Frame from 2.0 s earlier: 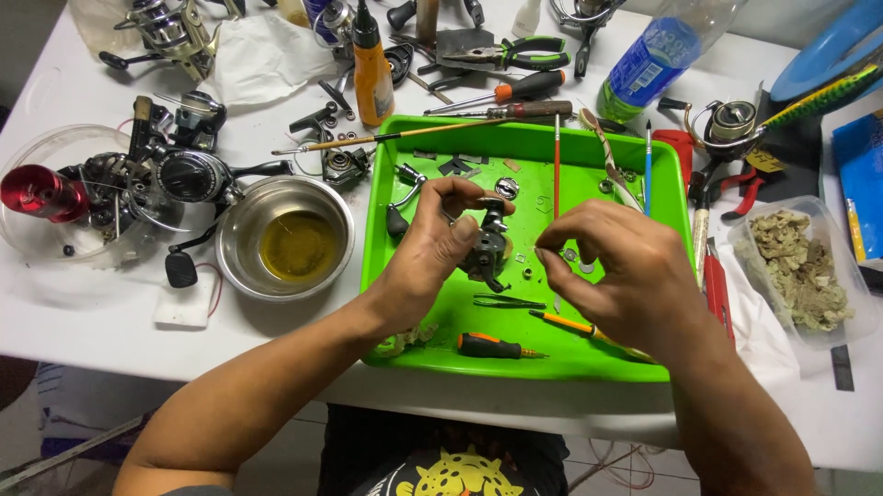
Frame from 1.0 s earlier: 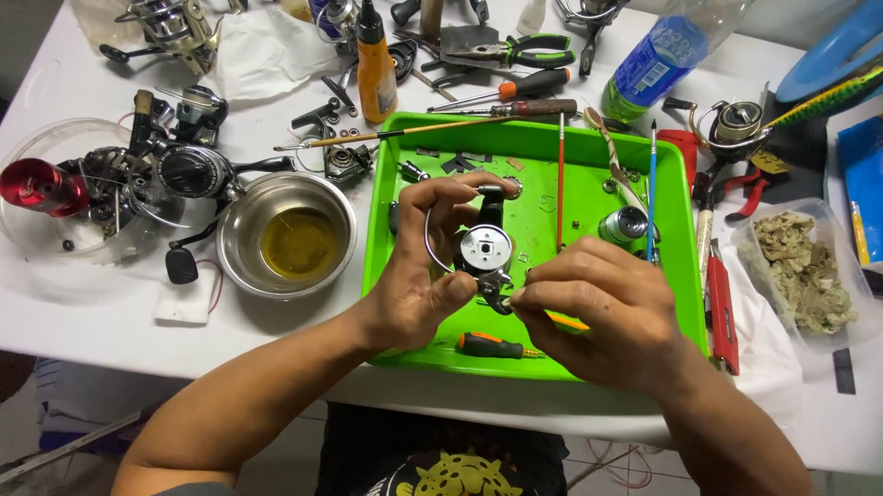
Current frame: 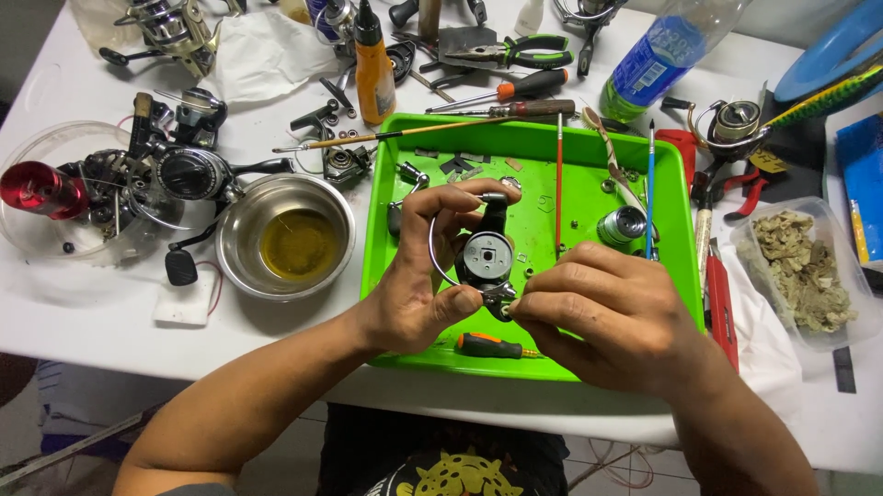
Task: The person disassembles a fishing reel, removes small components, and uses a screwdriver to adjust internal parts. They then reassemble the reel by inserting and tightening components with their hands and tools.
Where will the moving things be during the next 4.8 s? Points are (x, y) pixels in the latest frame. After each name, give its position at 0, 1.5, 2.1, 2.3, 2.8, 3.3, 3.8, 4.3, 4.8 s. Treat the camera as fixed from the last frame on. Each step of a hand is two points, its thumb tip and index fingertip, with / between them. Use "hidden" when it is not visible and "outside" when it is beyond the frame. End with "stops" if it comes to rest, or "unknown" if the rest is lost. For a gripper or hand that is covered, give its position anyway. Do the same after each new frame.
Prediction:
black reel rotor with silver bail wire: (486, 258) (473, 232) (479, 239) (478, 240) (482, 241) stops
small silver line roller: (528, 273) (528, 273) (528, 273) (528, 273) (529, 264) (531, 249) (524, 249) (524, 251) (510, 270)
left hand: (471, 293)/(476, 209) (452, 250)/(457, 188) (460, 239)/(468, 188) (461, 235)/(467, 188) (468, 239)/(474, 187) (490, 251)/(480, 198) (491, 252)/(482, 197) (498, 256)/(483, 200) (481, 283)/(461, 205)
right hand: (515, 316)/(522, 309) (536, 276)/(545, 255) (539, 270)/(545, 245) (536, 274)/(542, 258) (529, 281)/(542, 272) (525, 263)/(541, 243) (522, 258)/(539, 240) (526, 261)/(531, 245) (507, 315)/(527, 262)

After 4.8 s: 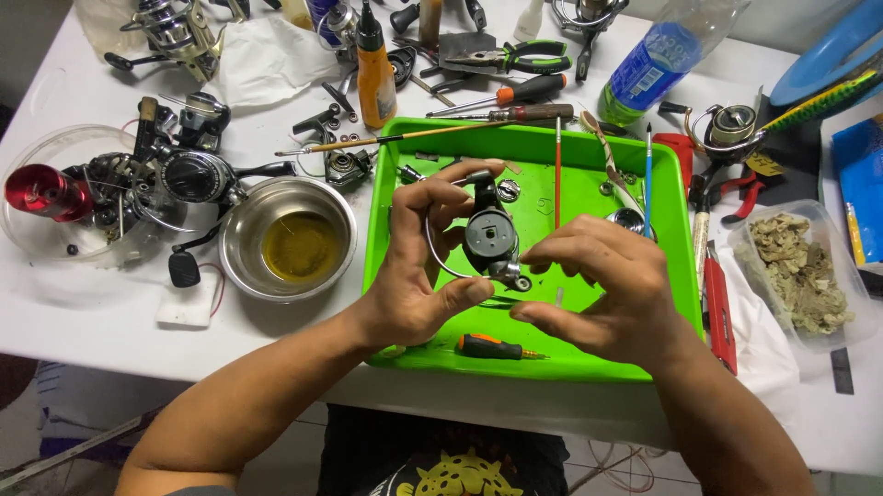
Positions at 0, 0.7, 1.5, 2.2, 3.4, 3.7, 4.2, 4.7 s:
black reel rotor with silver bail wire: (488, 238) (474, 252) (460, 262) (467, 257) (466, 249) stops
small silver line roller: (510, 270) (505, 284) (507, 278) (518, 277) (526, 264) (528, 266) (535, 248) (529, 256)
left hand: (482, 283)/(462, 207) (475, 292)/(456, 218) (478, 282)/(453, 219) (495, 279)/(453, 220) (492, 289)/(465, 216) (503, 309)/(462, 243) (508, 312)/(493, 273) (499, 303)/(464, 212)
right hand: (507, 315)/(527, 263) (493, 319)/(512, 291) (507, 308)/(516, 282) (518, 298)/(514, 272) (530, 281)/(523, 254) (534, 277)/(526, 251) (534, 270)/(533, 234) (537, 275)/(525, 238)

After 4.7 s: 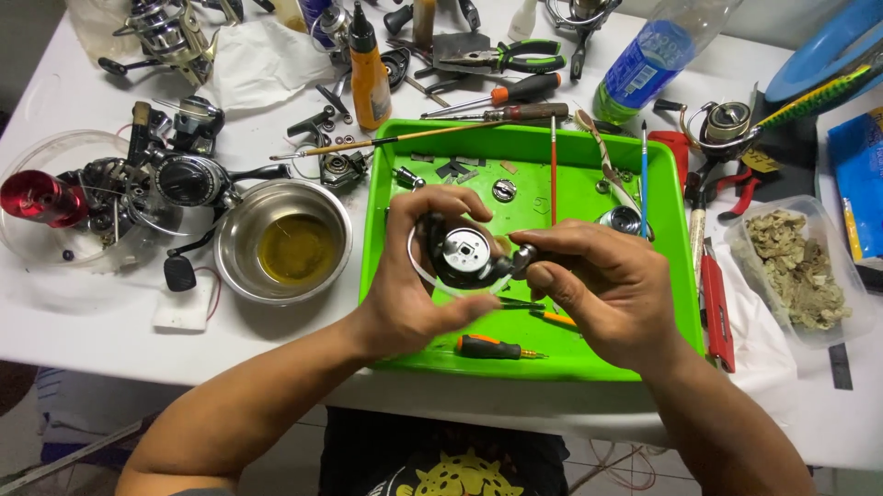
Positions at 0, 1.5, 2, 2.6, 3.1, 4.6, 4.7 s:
black reel rotor with silver bail wire: (466, 252) (482, 233) (481, 233) (482, 234) (471, 247) (466, 272) (465, 270)
small silver line roller: (523, 256) (526, 240) (526, 238) (526, 239) (522, 245) (520, 300) (520, 296)
left hand: (493, 304)/(456, 213) (486, 262)/(490, 268) (483, 260)/(490, 269) (481, 261)/(488, 270) (484, 252)/(485, 236) (495, 312)/(506, 228) (499, 306)/(505, 226)
right hand: (531, 275)/(519, 238) (529, 256)/(518, 235) (533, 254)/(522, 235) (534, 255)/(523, 237) (521, 261)/(509, 245) (514, 324)/(529, 272) (516, 315)/(542, 280)

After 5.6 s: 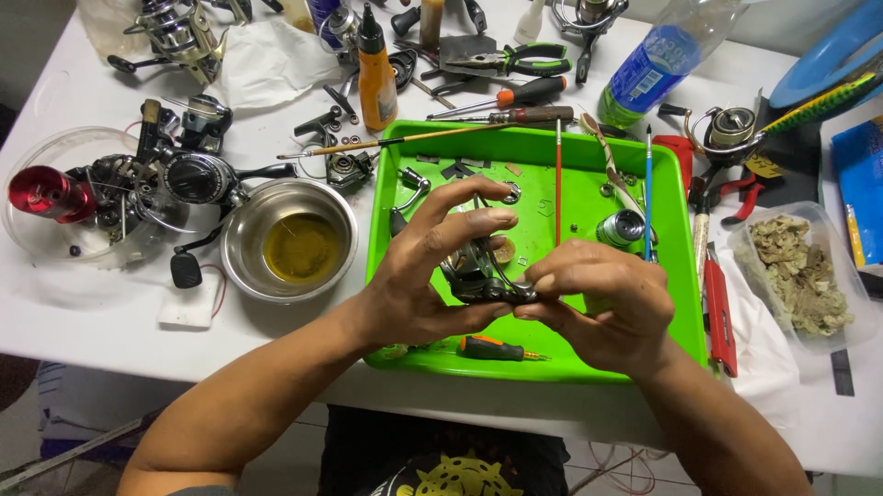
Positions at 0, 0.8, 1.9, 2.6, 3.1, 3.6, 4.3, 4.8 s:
small silver line roller: (526, 293) (525, 288) (525, 279) (524, 277) (524, 286) (527, 280) (524, 282) (528, 268)
left hand: (509, 303)/(503, 219) (509, 293)/(511, 211) (507, 286)/(511, 208) (506, 289)/(507, 207) (508, 296)/(507, 218) (509, 295)/(503, 211) (509, 297)/(504, 213) (518, 303)/(471, 199)
right hand: (520, 311)/(543, 288) (519, 308)/(544, 281) (522, 298)/(544, 273) (520, 293)/(545, 276) (520, 304)/(550, 278) (525, 295)/(553, 276) (523, 299)/(547, 280) (528, 281)/(529, 259)

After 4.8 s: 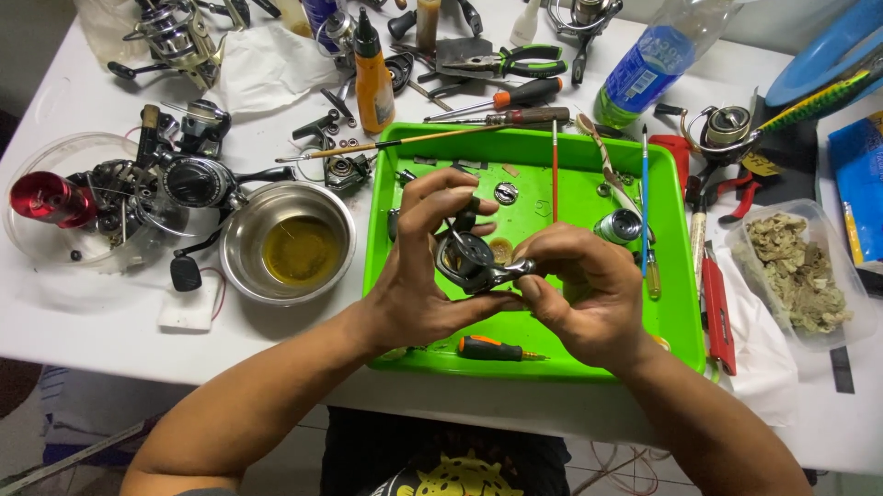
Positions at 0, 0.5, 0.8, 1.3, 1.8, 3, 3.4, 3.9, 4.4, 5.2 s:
black reel rotor with silver bail wire: (468, 256) (475, 256) (474, 256) (472, 252) (466, 248) (463, 240) (459, 242) (463, 248) (472, 253) (458, 240)
small silver line roller: (524, 267) (514, 268) (514, 264) (516, 262) (515, 265) (497, 257) (520, 253) (529, 257) (512, 266) (489, 248)
left hand: (515, 303)/(466, 200) (504, 300)/(483, 198) (502, 292)/(473, 206) (501, 291)/(460, 214) (497, 283)/(446, 212) (491, 272)/(446, 205) (481, 274)/(443, 199) (477, 276)/(452, 204) (486, 282)/(456, 219) (459, 259)/(434, 201)
right hand: (525, 280)/(525, 259) (514, 281)/(513, 264) (522, 277)/(515, 267) (521, 275)/(511, 263) (519, 280)/(507, 266) (498, 296)/(493, 282) (526, 266)/(507, 258) (525, 277)/(524, 249) (507, 277)/(507, 255) (493, 295)/(484, 282)

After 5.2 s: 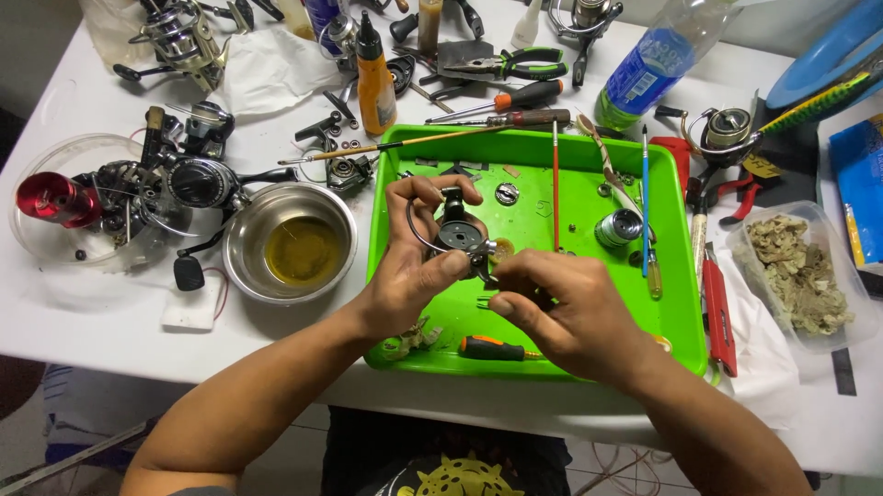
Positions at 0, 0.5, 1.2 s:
black reel rotor with silver bail wire: (459, 240) (468, 246) (471, 256)
small silver line roller: (490, 248) (504, 255) (512, 268)
left hand: (460, 259)/(435, 201) (491, 289)/(446, 212) (498, 302)/(452, 227)
right hand: (493, 294)/(485, 282) (504, 291)/(481, 300) (508, 298)/(489, 310)

